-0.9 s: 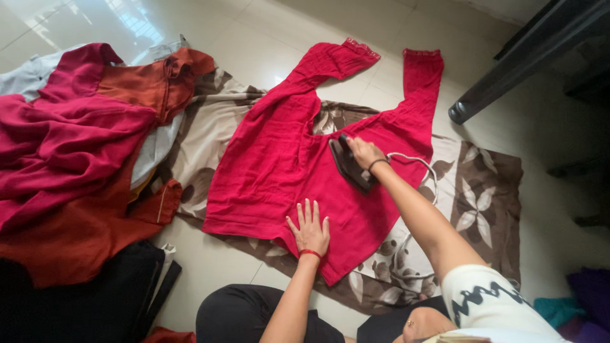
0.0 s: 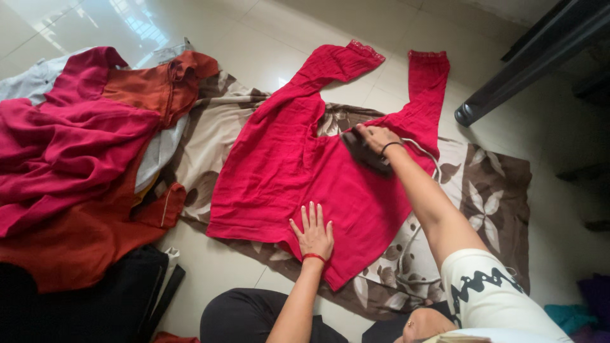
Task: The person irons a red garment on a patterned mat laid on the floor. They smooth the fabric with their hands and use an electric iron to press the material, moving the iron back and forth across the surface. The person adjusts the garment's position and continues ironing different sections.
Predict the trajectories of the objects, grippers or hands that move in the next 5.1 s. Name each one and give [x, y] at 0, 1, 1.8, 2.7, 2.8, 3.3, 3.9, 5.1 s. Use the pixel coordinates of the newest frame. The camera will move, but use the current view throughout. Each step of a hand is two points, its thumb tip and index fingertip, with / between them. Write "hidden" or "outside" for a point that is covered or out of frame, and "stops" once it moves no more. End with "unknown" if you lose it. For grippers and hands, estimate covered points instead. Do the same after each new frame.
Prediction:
dark electric iron: [365, 152] [397, 154] [349, 160] [351, 143] [354, 142] [377, 132] [344, 144] [346, 224]
left hand: [330, 222]/[317, 204] [327, 221]/[318, 203] [313, 212]/[310, 199] [316, 213]/[311, 200] [315, 215]/[311, 201] [318, 216]/[312, 201] [315, 215]/[310, 200] [307, 210]/[303, 196]
right hand: [359, 127]/[365, 132] [399, 120]/[407, 132] [377, 127]/[363, 139] [383, 119]/[370, 124] [387, 116]/[373, 122] [413, 104]/[397, 111] [371, 117]/[357, 126] [356, 192]/[348, 205]

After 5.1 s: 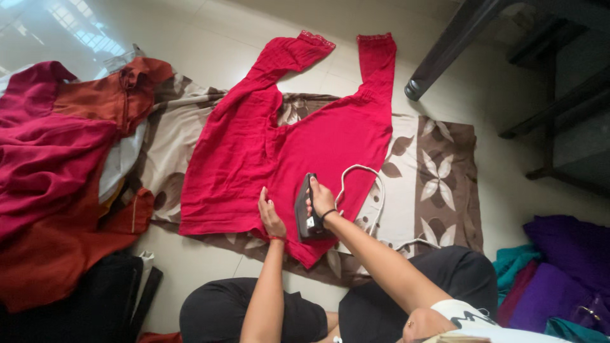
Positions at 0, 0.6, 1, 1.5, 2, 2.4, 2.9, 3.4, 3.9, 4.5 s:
dark electric iron: [310, 209] [370, 147] [351, 178] [317, 223] [345, 171] [368, 165] [317, 222] [315, 176] [366, 177] [392, 167]
left hand: [269, 201]/[265, 188] [271, 202]/[267, 189] [273, 204]/[269, 188] [276, 215]/[271, 201] [289, 225]/[284, 215] [288, 222]/[285, 210] [278, 221]/[276, 211] [259, 219]/[253, 213] [250, 213]/[243, 218] [276, 209]/[257, 214]
right hand: [314, 177]/[310, 191] [393, 113]/[381, 127] [371, 145]/[359, 159] [315, 191]/[311, 206] [357, 136]/[347, 152] [385, 131]/[372, 146] [306, 193]/[309, 209] [313, 143]/[311, 160] [375, 140]/[367, 158] [410, 137]/[400, 150]

